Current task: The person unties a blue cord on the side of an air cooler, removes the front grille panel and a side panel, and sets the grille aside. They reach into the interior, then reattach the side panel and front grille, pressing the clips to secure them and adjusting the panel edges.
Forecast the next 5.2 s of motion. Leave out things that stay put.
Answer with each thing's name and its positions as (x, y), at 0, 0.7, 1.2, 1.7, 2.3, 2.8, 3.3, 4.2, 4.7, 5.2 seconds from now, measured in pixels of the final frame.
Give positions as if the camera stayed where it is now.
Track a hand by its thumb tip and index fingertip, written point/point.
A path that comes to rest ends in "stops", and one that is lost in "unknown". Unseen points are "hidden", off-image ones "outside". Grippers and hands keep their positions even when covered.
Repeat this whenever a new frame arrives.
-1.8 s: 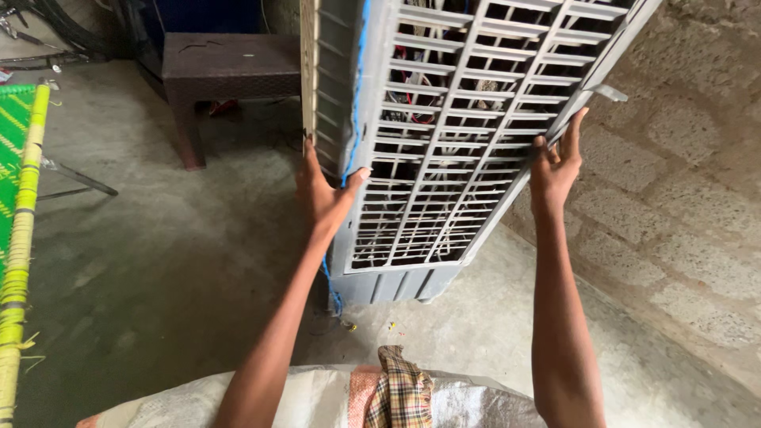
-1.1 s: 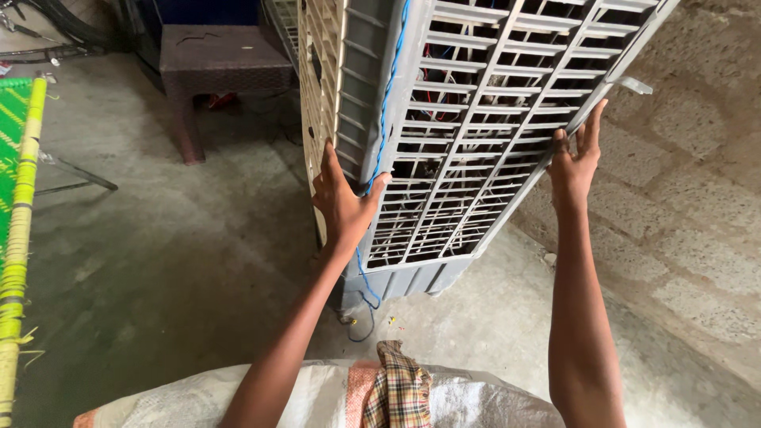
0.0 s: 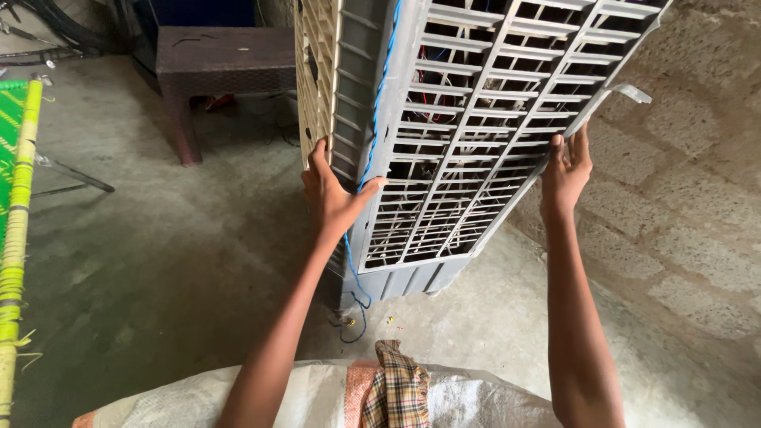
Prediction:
grey and cream air cooler: (434, 143) (431, 144) (429, 147) (430, 146) (460, 140) (461, 142) (460, 137) (461, 141) (458, 136) (429, 141)
grey slatted side panel: (482, 127) (480, 127) (479, 125) (497, 128) (578, 116) (588, 118) (594, 112) (595, 118) (614, 91) hidden
left hand: (381, 182)/(322, 140) (378, 184)/(325, 132) (381, 180)/(323, 137) (408, 190)/(343, 147) (505, 227)/(436, 158) (418, 172)/(408, 143) (395, 159)/(387, 120) (401, 150)/(394, 118) (402, 164)/(395, 138) (429, 203)/(420, 175)
right hand: (556, 127)/(593, 102) (430, 192)/(507, 148) (434, 207)/(503, 145) (450, 192)/(519, 135) (532, 142)/(577, 120) (542, 170)/(583, 149) (435, 185)/(532, 152) (436, 185)/(529, 147) (447, 193)/(544, 155) (494, 211)/(593, 158)

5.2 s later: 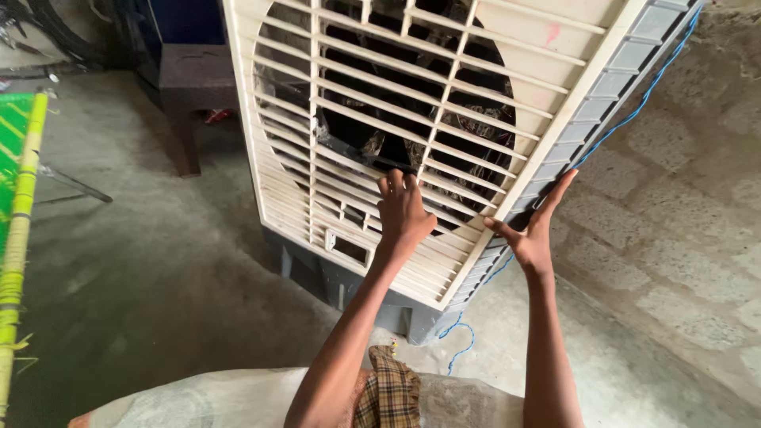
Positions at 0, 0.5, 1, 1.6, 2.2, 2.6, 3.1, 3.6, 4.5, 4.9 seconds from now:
grey and cream air cooler: (422, 155) (418, 156) (425, 156) (423, 157) (425, 154) (439, 149) (450, 152) (452, 153) (455, 154) (448, 158)
left hand: (422, 214)/(413, 187) (309, 171)/(315, 149) (291, 144)/(275, 123) (283, 126)/(287, 114) (293, 136)/(299, 123) (314, 157)/(315, 144) (358, 199)/(357, 198) (363, 199)/(360, 177) (313, 165)/(279, 139) (316, 165)/(262, 136)
right hand: (484, 222)/(575, 171) (485, 217)/(576, 178) (479, 211)/(576, 183) (479, 209)/(576, 186) (498, 207)/(592, 174) (519, 198)/(609, 156) (553, 188)/(616, 150) (559, 184)/(609, 165) (563, 190)/(605, 175) (560, 194)/(598, 187)

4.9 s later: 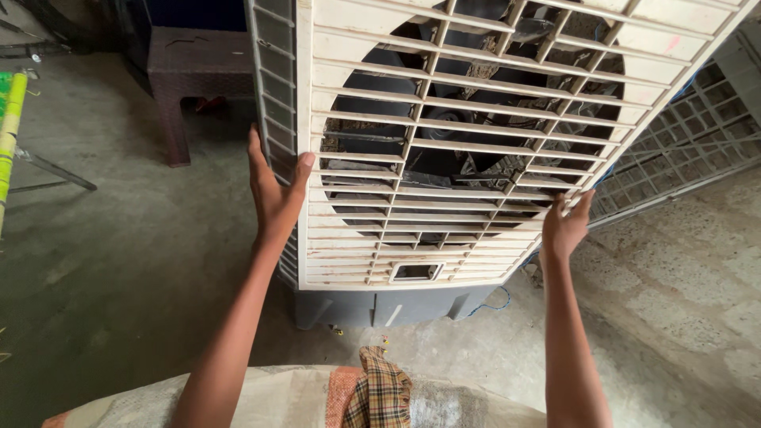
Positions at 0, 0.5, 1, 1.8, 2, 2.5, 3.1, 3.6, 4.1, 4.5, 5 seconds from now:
grey and cream air cooler: (446, 155) (447, 152) (449, 157) (464, 155) (469, 171) (475, 169) (475, 162) (469, 171) (441, 166) (404, 169) (408, 167)
left hand: (311, 158)/(255, 125) (308, 159)/(268, 125) (321, 162)/(275, 134) (463, 279)/(387, 210) (483, 311)/(408, 231) (404, 228)/(403, 206) (316, 121)/(299, 95) (300, 131)/(303, 111) (283, 140)/(275, 111) (262, 159)/(236, 130) (259, 164)/(234, 137)
right hand: (556, 194)/(595, 189) (494, 196)/(570, 193) (496, 193)/(553, 180) (563, 196)/(605, 198) (579, 198)/(579, 225) (537, 224)/(541, 212) (518, 242)/(543, 231) (516, 247)/(540, 234) (511, 237)/(532, 220) (506, 209)/(492, 197) (505, 205)/(490, 194)

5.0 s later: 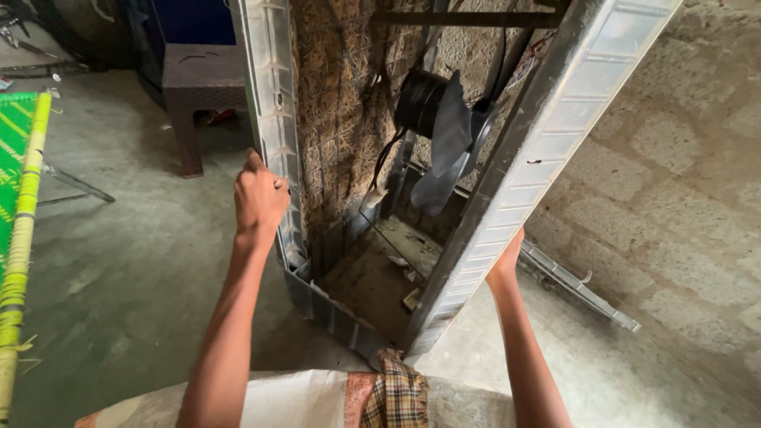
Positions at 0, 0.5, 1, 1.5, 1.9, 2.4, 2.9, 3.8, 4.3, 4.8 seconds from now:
grey and cream air cooler: (416, 172) (398, 172) (387, 178) (390, 180) (382, 181) (385, 182) (424, 177) (438, 179) (432, 181) (431, 176)
left hand: (271, 173)/(246, 148) (253, 194)/(225, 169) (248, 207)/(215, 182) (264, 198)/(236, 178) (260, 207)/(246, 191) (258, 211)/(246, 201) (317, 222)/(296, 203) (342, 223)/(304, 200) (342, 224)/(309, 196) (344, 208)/(313, 182)
right hand: (513, 208)/(497, 197) (503, 202)/(492, 188) (498, 200)/(483, 190) (514, 236)/(537, 212) (447, 237)/(529, 222) (455, 241)/(531, 219) (512, 225)/(575, 196) (527, 219)/(580, 194) (521, 214)/(580, 197) (522, 203)/(573, 180)

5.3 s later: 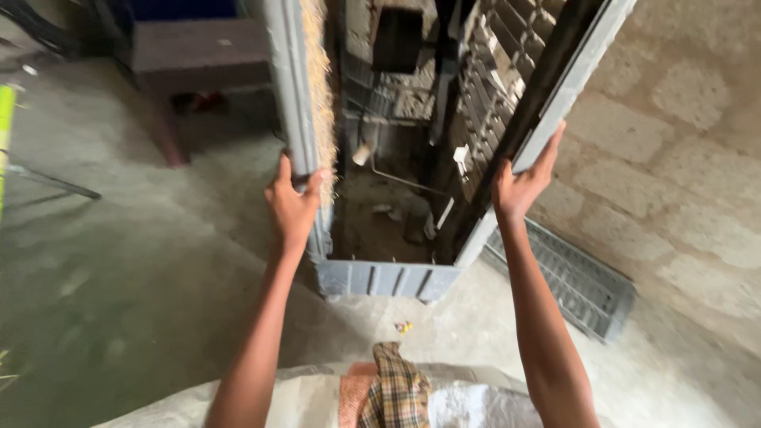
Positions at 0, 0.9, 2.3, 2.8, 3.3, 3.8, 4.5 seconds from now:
grey and cream air cooler: (410, 143) (397, 163) stops
grey slatted side panel: (565, 279) (565, 279) (533, 252) (527, 316) (525, 316) (525, 316) (605, 302)
left hand: (323, 171)/(288, 149) (457, 246)/(445, 219) (478, 291)/(487, 265) (478, 306)/(497, 287) (460, 328)/(477, 312) (460, 333)/(478, 311) (572, 292)/(575, 277)
right hand: (510, 154)/(565, 120) (516, 184)/(552, 145) (552, 310)/(551, 307) (500, 377)/(499, 381) (480, 355)/(509, 339) (484, 372)/(489, 333) (660, 314)/(651, 295)

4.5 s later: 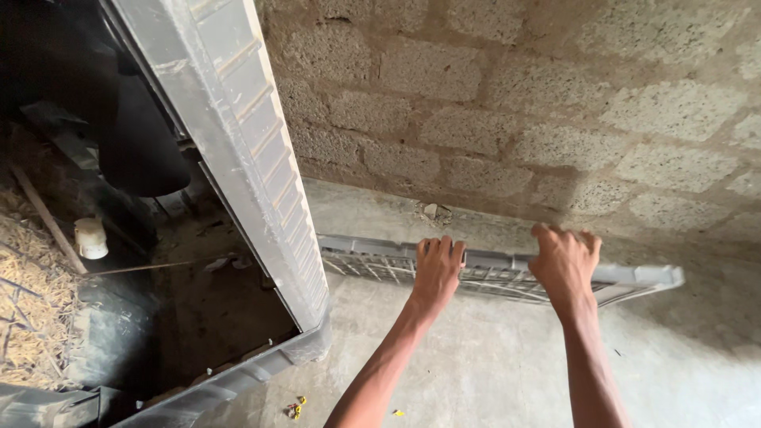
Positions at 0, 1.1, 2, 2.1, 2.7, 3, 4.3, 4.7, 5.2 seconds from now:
grey slatted side panel: (493, 271) (558, 100) (389, 221) (359, 248) (341, 276) (349, 275) stops
left hand: (464, 260)/(461, 244) (392, 181)/(370, 175) (388, 245)/(363, 194) (381, 270)/(331, 196) (383, 275)/(341, 236) (381, 275)/(356, 252) (152, 268)/(137, 255) (152, 228)/(93, 211) (128, 230)/(119, 227)
right hand: (547, 249)/(533, 232) (650, 144)/(634, 131) (403, 241)/(413, 231) (373, 269)/(386, 251) (347, 329)/(368, 256) (360, 314)/(366, 252) (190, 274)/(179, 225) (204, 277)/(202, 235) (210, 270)/(209, 238)

